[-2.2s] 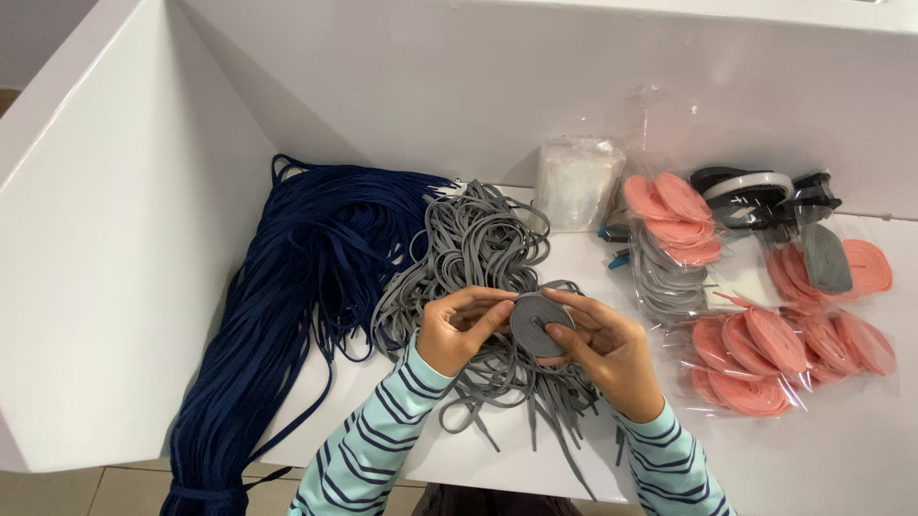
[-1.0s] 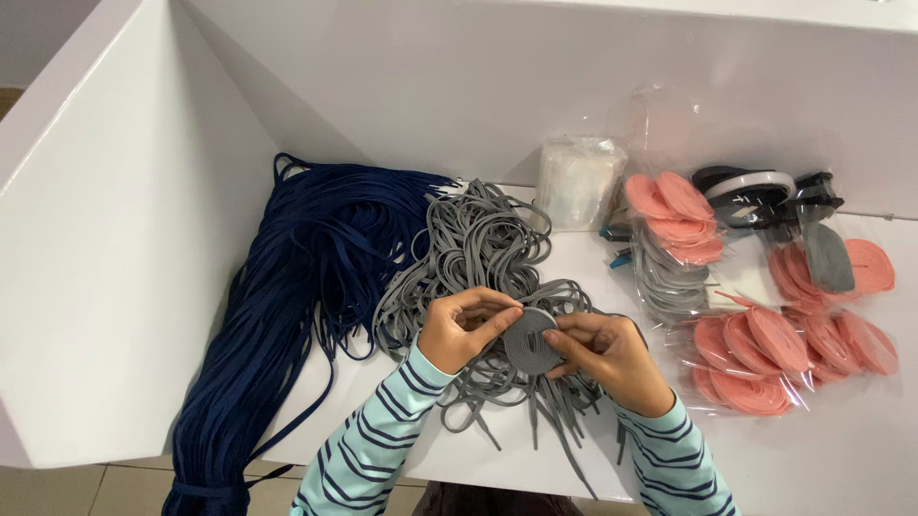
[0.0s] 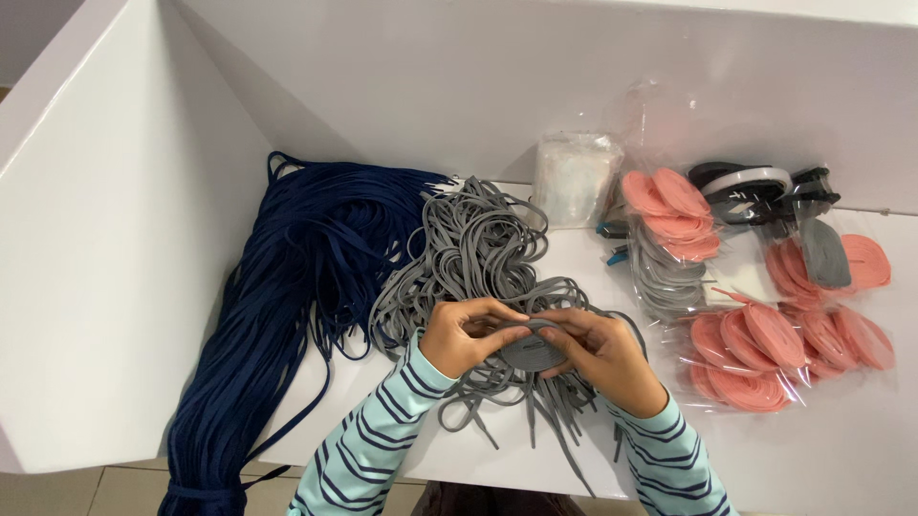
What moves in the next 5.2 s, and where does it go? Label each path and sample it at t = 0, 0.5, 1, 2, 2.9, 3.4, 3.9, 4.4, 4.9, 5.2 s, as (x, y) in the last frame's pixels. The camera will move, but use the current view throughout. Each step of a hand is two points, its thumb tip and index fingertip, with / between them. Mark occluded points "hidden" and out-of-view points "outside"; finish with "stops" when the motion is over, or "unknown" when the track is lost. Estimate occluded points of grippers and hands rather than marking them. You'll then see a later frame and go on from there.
coiled gray shoelace: (532, 345) (578, 304) (532, 342) (543, 343) (540, 347) (536, 362) (579, 311) (535, 356) (539, 335) (540, 340)
left hand: (526, 327)/(527, 315) (443, 268)/(447, 264) (521, 323)/(523, 322) (520, 330)/(519, 316) (519, 329)/(514, 316) (526, 342)/(529, 327) (445, 275)/(455, 279) (530, 340)/(535, 318) (519, 321)/(523, 302) (523, 329)/(526, 311)
right hand: (544, 334)/(531, 318) (607, 299)/(597, 284) (547, 337)/(535, 322) (558, 336)/(542, 326) (547, 342)/(534, 330) (550, 358)/(537, 354) (600, 309)/(587, 300) (550, 349)/(539, 333) (555, 332)/(539, 320) (560, 339)/(546, 327)

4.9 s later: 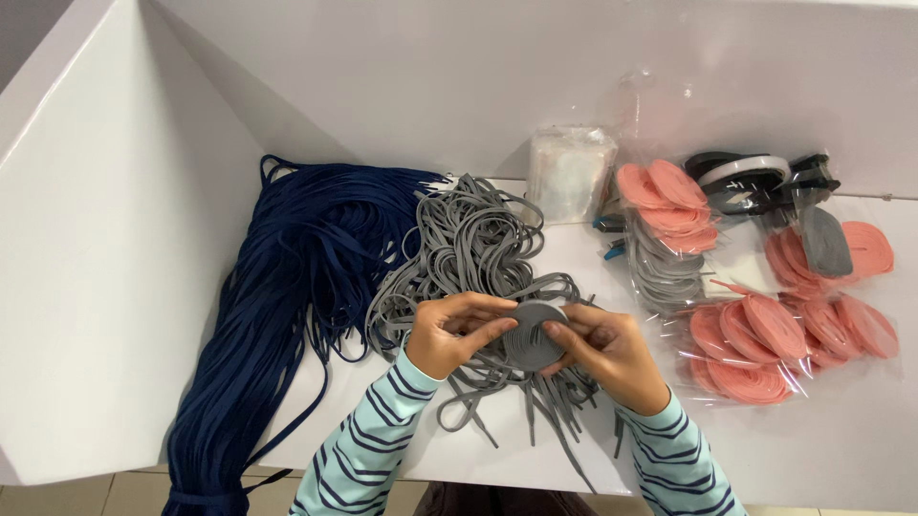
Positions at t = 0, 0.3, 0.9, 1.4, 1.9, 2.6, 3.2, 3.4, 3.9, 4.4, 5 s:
coiled gray shoelace: (534, 334) (535, 338) (533, 337) (531, 359) (544, 347) (539, 364) (536, 371) (536, 371) (540, 365) (541, 357) (538, 350)
left hand: (514, 320)/(516, 301) (518, 328)/(520, 311) (514, 324)/(516, 308) (527, 339)/(529, 325) (477, 287)/(483, 281) (517, 334)/(527, 333) (525, 348)/(533, 340) (521, 339)/(530, 338) (522, 336)/(530, 334) (525, 329)/(529, 322) (520, 318)/(524, 310)
right hand: (551, 330)/(535, 318) (556, 337)/(542, 325) (559, 331)/(550, 321) (547, 346)/(530, 339) (563, 337)/(546, 326) (546, 357)/(533, 344) (543, 361)/(528, 348) (545, 364)/(529, 349) (550, 354)/(532, 344) (554, 341)/(533, 332) (561, 339)/(546, 334)

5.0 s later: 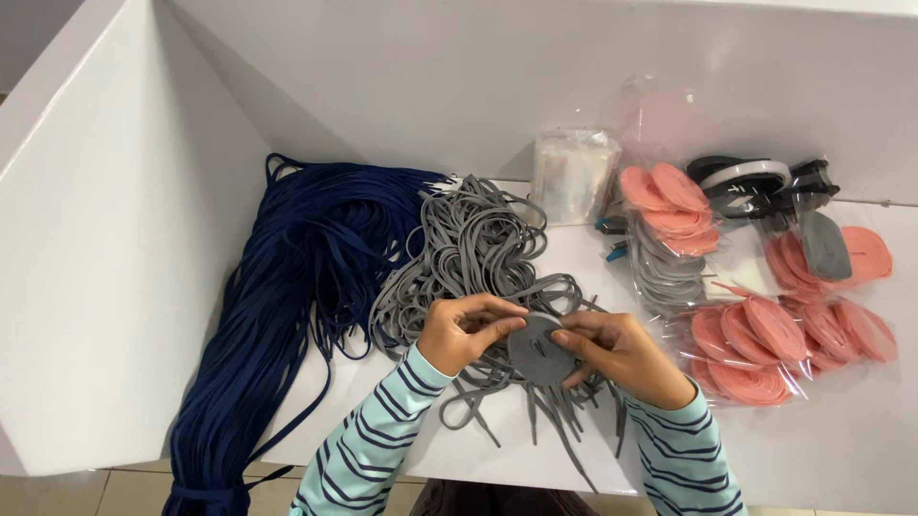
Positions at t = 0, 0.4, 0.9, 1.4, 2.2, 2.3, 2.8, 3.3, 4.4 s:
coiled gray shoelace: (541, 348) (543, 353) (537, 370) (533, 359) (535, 353) (534, 361) (534, 366) (532, 371) (539, 348)
left hand: (524, 316)/(527, 308) (523, 319)/(532, 314) (534, 343)/(537, 330) (535, 340)/(532, 324) (521, 315)/(529, 311) (521, 315)/(528, 310) (527, 332)/(531, 324) (532, 354)/(524, 343) (517, 323)/(527, 314)
right hand: (564, 338)/(548, 334) (561, 341)/(545, 337) (545, 353)/(531, 347) (546, 343)/(533, 336) (552, 342)/(536, 335) (554, 350)/(539, 342) (547, 356)/(532, 348) (545, 359)/(529, 349) (555, 336)/(538, 327)

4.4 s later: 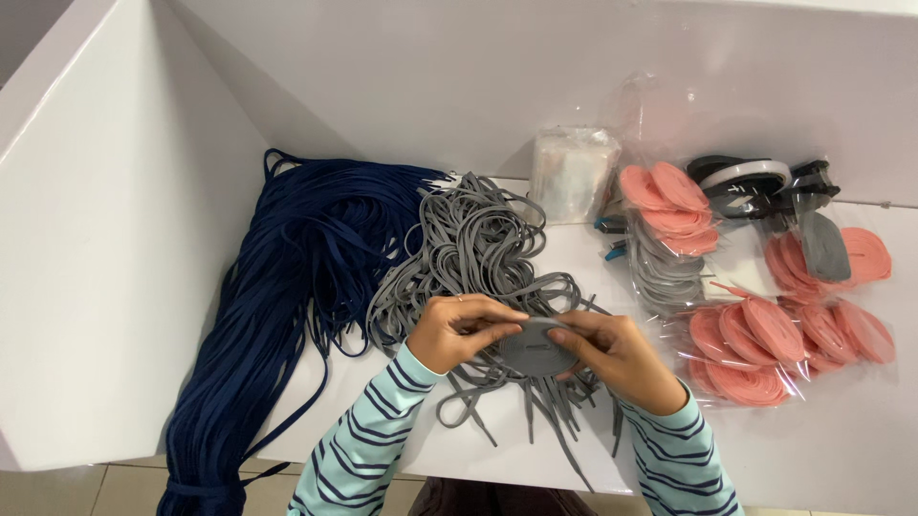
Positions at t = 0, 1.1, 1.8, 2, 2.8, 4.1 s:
coiled gray shoelace: (538, 347) (533, 361) (531, 364) (530, 382) (534, 348) (527, 360)
left hand: (516, 322)/(526, 313) (521, 329)/(529, 318) (523, 332)/(524, 322) (531, 346)/(534, 334) (523, 320)/(528, 310) (517, 328)/(526, 323)
right hand: (553, 335)/(537, 326) (545, 345)/(525, 341) (552, 358)/(537, 351) (549, 367)/(533, 360) (555, 332)/(536, 324) (549, 354)/(531, 351)

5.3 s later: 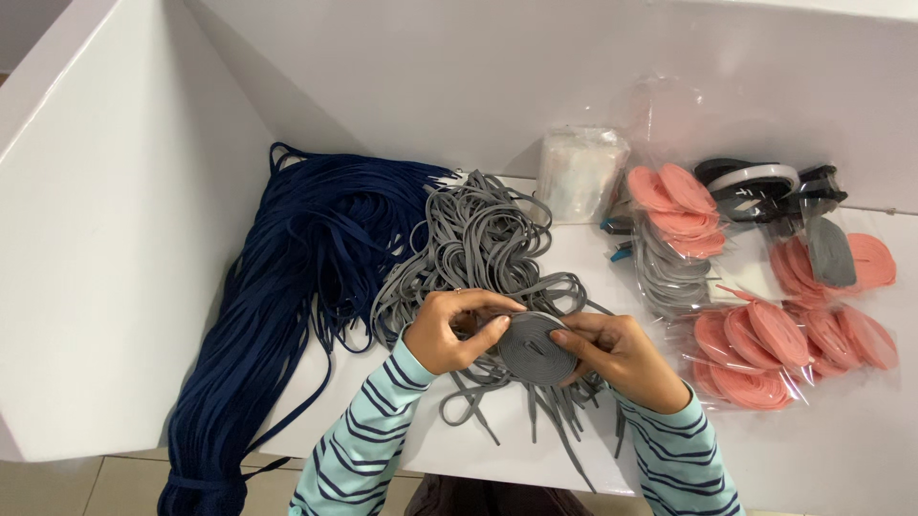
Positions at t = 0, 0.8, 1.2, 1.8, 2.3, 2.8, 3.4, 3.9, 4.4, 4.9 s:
coiled gray shoelace: (536, 347) (528, 353) (530, 351) (536, 338) (533, 342) (529, 365) (534, 344) (531, 360) (540, 345) (533, 371)
left hand: (508, 317)/(523, 310) (509, 324)/(521, 295) (518, 320)/(526, 314) (514, 309)/(521, 296) (518, 308)/(525, 300) (531, 340)/(533, 328) (514, 315)/(523, 308) (520, 330)/(526, 322) (459, 301)/(483, 301) (522, 344)/(528, 338)
right hand: (557, 336)/(538, 329) (549, 344)/(537, 337) (550, 341)/(536, 335) (563, 323)/(542, 316) (564, 325)/(545, 319) (549, 350)/(535, 350) (558, 333)/(542, 323) (557, 351)/(540, 343) (562, 338)/(551, 331) (547, 363)/(533, 352)

